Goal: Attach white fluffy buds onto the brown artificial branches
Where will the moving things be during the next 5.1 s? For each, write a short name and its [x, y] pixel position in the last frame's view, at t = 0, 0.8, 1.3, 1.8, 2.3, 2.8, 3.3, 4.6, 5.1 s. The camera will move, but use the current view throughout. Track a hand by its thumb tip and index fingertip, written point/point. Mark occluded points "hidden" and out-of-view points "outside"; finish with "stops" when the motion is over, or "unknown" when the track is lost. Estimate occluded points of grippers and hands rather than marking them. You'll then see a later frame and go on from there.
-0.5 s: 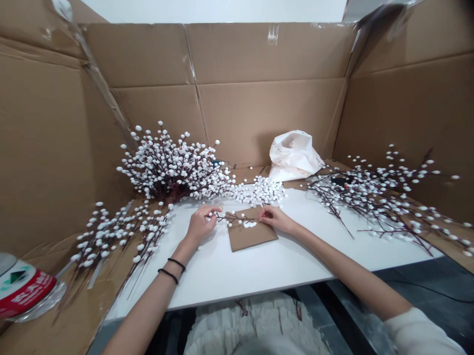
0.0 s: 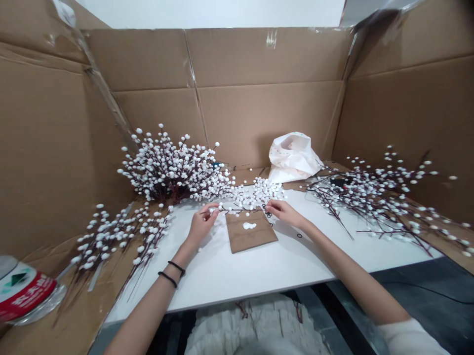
brown branch with white buds: [246, 209] [251, 209] [253, 213] [253, 216] [255, 208] [261, 208] [263, 204] [285, 167] [277, 164]
left hand: [218, 211]/[218, 208] [219, 211]/[224, 208] [221, 220]/[231, 221] [220, 221]/[230, 221] [223, 218]/[230, 213] [234, 225]/[242, 219] [229, 219]/[234, 207] [239, 199]/[240, 198] [236, 196]/[237, 194]
right hand: [266, 208]/[269, 213] [275, 202]/[277, 205] [275, 205]/[276, 210] [276, 207]/[275, 213] [277, 201]/[279, 206] [283, 195]/[283, 200] [289, 190]/[288, 194] [296, 180]/[294, 186] [276, 177]/[275, 182]

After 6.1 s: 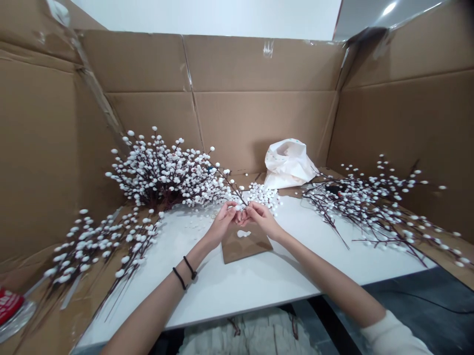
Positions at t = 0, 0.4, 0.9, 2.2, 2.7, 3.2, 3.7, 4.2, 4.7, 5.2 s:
brown branch with white buds: [237, 195] [238, 196] [237, 198] [237, 199] [237, 199] [238, 197] [255, 175] [243, 189] [240, 197] [245, 205]
left hand: [237, 208]/[237, 207] [237, 208]/[237, 207] [238, 209]/[234, 210] [239, 213]/[235, 214] [240, 214]/[236, 215] [236, 209]/[236, 210] [240, 207]/[242, 208] [235, 200]/[238, 206] [226, 198]/[230, 202] [234, 202]/[231, 211]
right hand: [248, 208]/[249, 217] [247, 209]/[248, 218] [246, 211]/[247, 220] [245, 214]/[246, 223] [245, 214]/[247, 223] [248, 210]/[248, 220] [263, 194]/[264, 205] [249, 205]/[257, 211] [244, 210]/[254, 213] [263, 193]/[254, 202]

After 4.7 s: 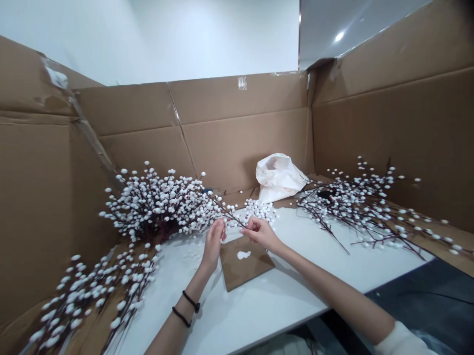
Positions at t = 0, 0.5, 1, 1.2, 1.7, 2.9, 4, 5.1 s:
brown branch with white buds: [236, 219] [241, 226] [251, 232] [251, 232] [255, 231] [255, 239] [258, 235] [258, 236]
left hand: [223, 222]/[227, 225] [230, 225]/[229, 234] [243, 232]/[244, 239] [243, 233]/[246, 237] [242, 235]/[235, 234] [247, 243]/[234, 240] [234, 232]/[231, 228] [237, 226]/[241, 224]
right hand: [241, 231]/[252, 232] [257, 211]/[250, 221] [244, 231]/[245, 232] [244, 230]/[244, 234] [250, 230]/[246, 229] [246, 241]/[247, 242] [249, 230]/[250, 232] [248, 229]/[250, 230]

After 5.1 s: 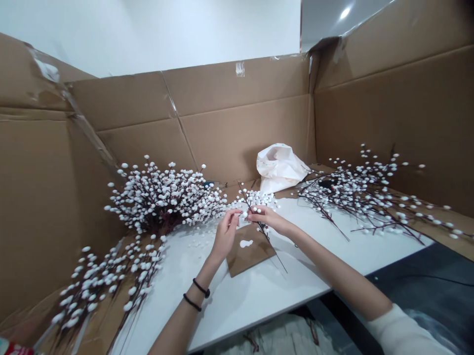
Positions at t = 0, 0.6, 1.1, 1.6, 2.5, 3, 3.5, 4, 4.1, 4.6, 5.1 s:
brown branch with white buds: [258, 224] [255, 224] [262, 225] [265, 225] [266, 236] [266, 237] [267, 239] [268, 238] [268, 240] stops
left hand: [237, 216]/[242, 214] [242, 220]/[245, 219] [246, 221]/[250, 221] [240, 218]/[245, 216] [236, 215]/[240, 215] [237, 216]/[238, 216] [238, 217]/[237, 219] stops
right hand: [249, 218]/[251, 219] [256, 201]/[254, 210] [255, 202]/[249, 211] [254, 204]/[254, 209] [248, 216]/[247, 219] [246, 218]/[246, 221] stops

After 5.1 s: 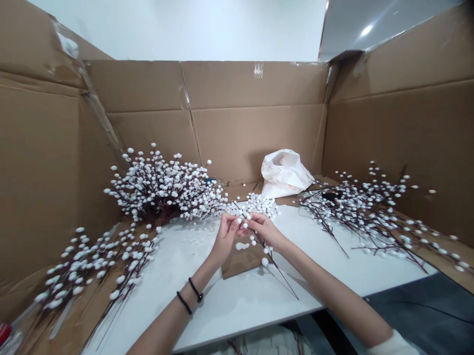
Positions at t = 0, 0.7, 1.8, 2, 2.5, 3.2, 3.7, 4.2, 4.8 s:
brown branch with white buds: [264, 247] [264, 248] [263, 239] [265, 240] [270, 244] [271, 255] [269, 258] [276, 263] [276, 262]
left hand: [237, 219]/[237, 222] [240, 221]/[239, 224] [240, 209]/[242, 212] [242, 211]/[243, 215] [248, 222]/[247, 227] [252, 225]/[252, 232] [237, 212]/[239, 216] [241, 215]/[239, 219] [242, 216]/[239, 221]
right hand: [245, 222]/[247, 226] [245, 224]/[247, 228] [253, 214]/[253, 220] [249, 220]/[255, 224] [257, 208]/[251, 217] [251, 220]/[253, 223] [249, 224]/[251, 229] stops

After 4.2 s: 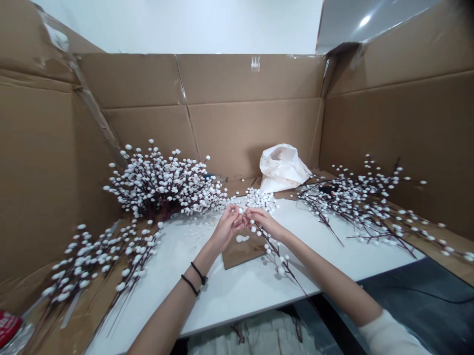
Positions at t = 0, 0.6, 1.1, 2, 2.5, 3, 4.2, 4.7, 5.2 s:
brown branch with white buds: [274, 251] [274, 251] [275, 249] [274, 249] [269, 252] [263, 250] hidden hidden hidden
left hand: [240, 208]/[239, 212] [241, 209]/[239, 213] [242, 209]/[239, 213] [242, 211]/[240, 215] [243, 213]/[241, 217] [245, 234]/[245, 228] [103, 305]/[116, 297] unknown
right hand: [248, 217]/[249, 223] [247, 217]/[248, 224] [248, 217]/[249, 224] [246, 218]/[248, 226] [246, 218]/[248, 227] [254, 210]/[255, 215] [268, 194]/[271, 198] [324, 203]/[322, 210] [346, 187]/[343, 189]

